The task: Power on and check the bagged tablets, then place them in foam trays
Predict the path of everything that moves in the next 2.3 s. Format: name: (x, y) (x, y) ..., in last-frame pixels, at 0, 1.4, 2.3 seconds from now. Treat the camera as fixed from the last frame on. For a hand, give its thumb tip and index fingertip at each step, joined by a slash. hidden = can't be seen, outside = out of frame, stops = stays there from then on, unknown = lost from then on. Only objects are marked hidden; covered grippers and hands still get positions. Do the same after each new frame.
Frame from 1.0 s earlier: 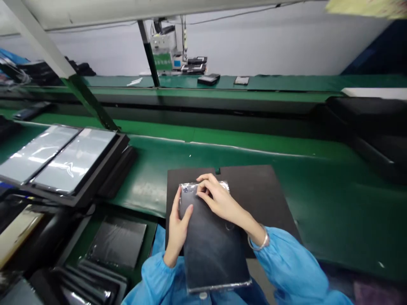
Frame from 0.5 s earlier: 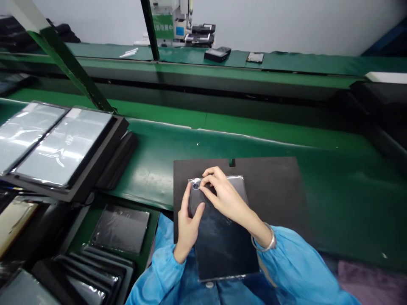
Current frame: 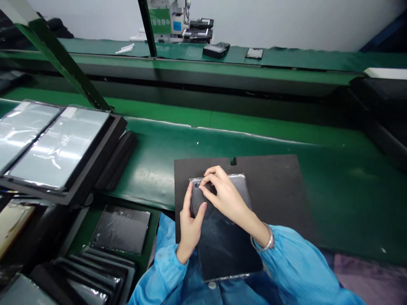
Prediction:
grey tablet with colourful wallpaper: (226, 229) (262, 246) (249, 239)
dark tablet in wrinkled plastic: (122, 230) (130, 256) (121, 247)
clear plastic film with white label: hidden (225, 220) (225, 229)
left hand: (203, 202)/(190, 183) (99, 252)/(100, 249) (89, 229)/(98, 224)
right hand: (203, 184)/(204, 186) (276, 250)/(274, 238) (261, 232)/(255, 219)

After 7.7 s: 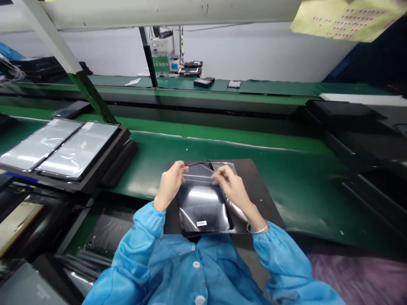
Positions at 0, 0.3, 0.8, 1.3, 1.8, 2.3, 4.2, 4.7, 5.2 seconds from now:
dark tablet in wrinkled plastic: (200, 200) (200, 200) (200, 200) (200, 200) (200, 200) (200, 200) (94, 265) (106, 243) (113, 233)
left hand: (184, 167)/(185, 168) (177, 172)/(172, 175) (181, 166)/(178, 169) (182, 167)/(180, 168) (185, 173)/(184, 165) (200, 196)/(191, 172) (103, 296)/(96, 285) (124, 230)/(124, 229) (139, 226)/(145, 235)
right hand: (214, 174)/(216, 178) (220, 175)/(219, 177) (211, 171)/(209, 173) (209, 172)/(208, 174) (207, 174)/(204, 165) (192, 185)/(195, 165) unknown

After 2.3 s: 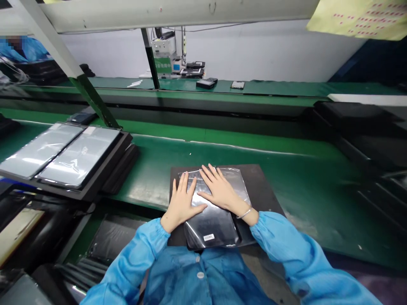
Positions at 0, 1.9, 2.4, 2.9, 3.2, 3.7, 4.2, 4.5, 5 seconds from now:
grey tablet with colourful wallpaper: (234, 197) (234, 197) (234, 197) (234, 197) (229, 206) (230, 208) (244, 257) (244, 263) (255, 281)
dark tablet in wrinkled plastic: (207, 212) (94, 280) (107, 254) (114, 243) stops
left hand: (205, 205)/(196, 179) outside/(96, 303) (126, 240)/(126, 238) (141, 236)/(148, 245) (166, 211)/(166, 207) (209, 202)/(197, 183) (209, 238)/(194, 200) (209, 246)/(224, 229) unknown

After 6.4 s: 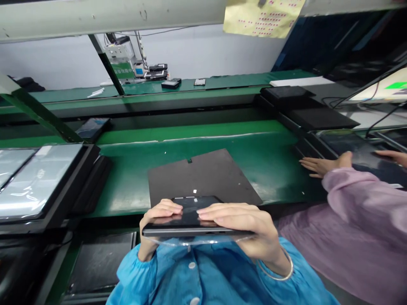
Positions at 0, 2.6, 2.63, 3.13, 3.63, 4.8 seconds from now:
grey tablet with colourful wallpaper: (198, 220) (182, 218) (176, 221) (187, 226) (220, 218) (207, 224)
left hand: (162, 225)/(169, 215) (155, 232)/(160, 230) (159, 232)/(167, 230) (155, 234)/(153, 235) (166, 226)/(167, 215) (138, 231)/(139, 205)
right hand: (220, 234)/(217, 222) (213, 215)/(198, 209) (208, 215)/(192, 208) (205, 213)/(197, 213) (234, 204)/(225, 204) unknown

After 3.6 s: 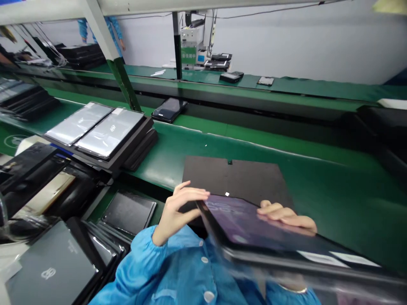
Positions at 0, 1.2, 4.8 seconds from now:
grey tablet with colourful wallpaper: (267, 233) (246, 229) (221, 235)
left hand: (205, 211)/(208, 202) (180, 203)/(182, 181) (184, 223)/(175, 203)

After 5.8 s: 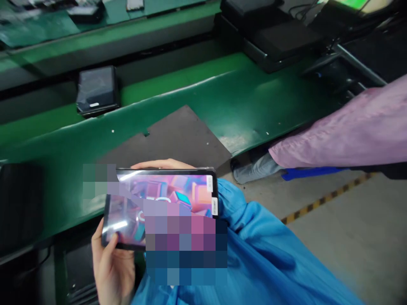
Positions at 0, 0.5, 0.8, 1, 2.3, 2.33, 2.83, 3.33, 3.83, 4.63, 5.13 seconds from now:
grey tablet with colourful wallpaper: (162, 209) (158, 187) (161, 186) (156, 182) (179, 136) (182, 132) (208, 114) stops
large black foam tray: (162, 152) (162, 152) (162, 152) (162, 152) (193, 133) (198, 129) (226, 109) stops
black bagged tablet with white label: (97, 89) (97, 89) (97, 89) (97, 89) (97, 89) (97, 89) (97, 89) (124, 53) (131, 160) (101, 201) (59, 293)
small black foam pad: hidden hidden hidden hidden hidden hidden hidden (138, 80) (135, 170) (104, 181) (104, 181)
left hand: (117, 225)/(106, 215) (107, 177)/(100, 169) (108, 165)/(105, 157) (107, 165)/(106, 157) (161, 157)/(154, 150) (161, 157)/(154, 150) (128, 86)/(112, 94) (122, 71)/(125, 80) (124, 176)/(126, 176) (110, 177)/(98, 165) (107, 213)/(74, 197)
right hand: (148, 174)/(135, 168) (155, 172)/(145, 139) (157, 167)/(152, 133) (158, 164)/(150, 133) (206, 145)/(200, 137) (207, 145)/(202, 135) (219, 151)/(217, 138) (244, 136)/(237, 127) (150, 164)/(159, 153) (159, 192)/(162, 155) (149, 214)/(157, 162)

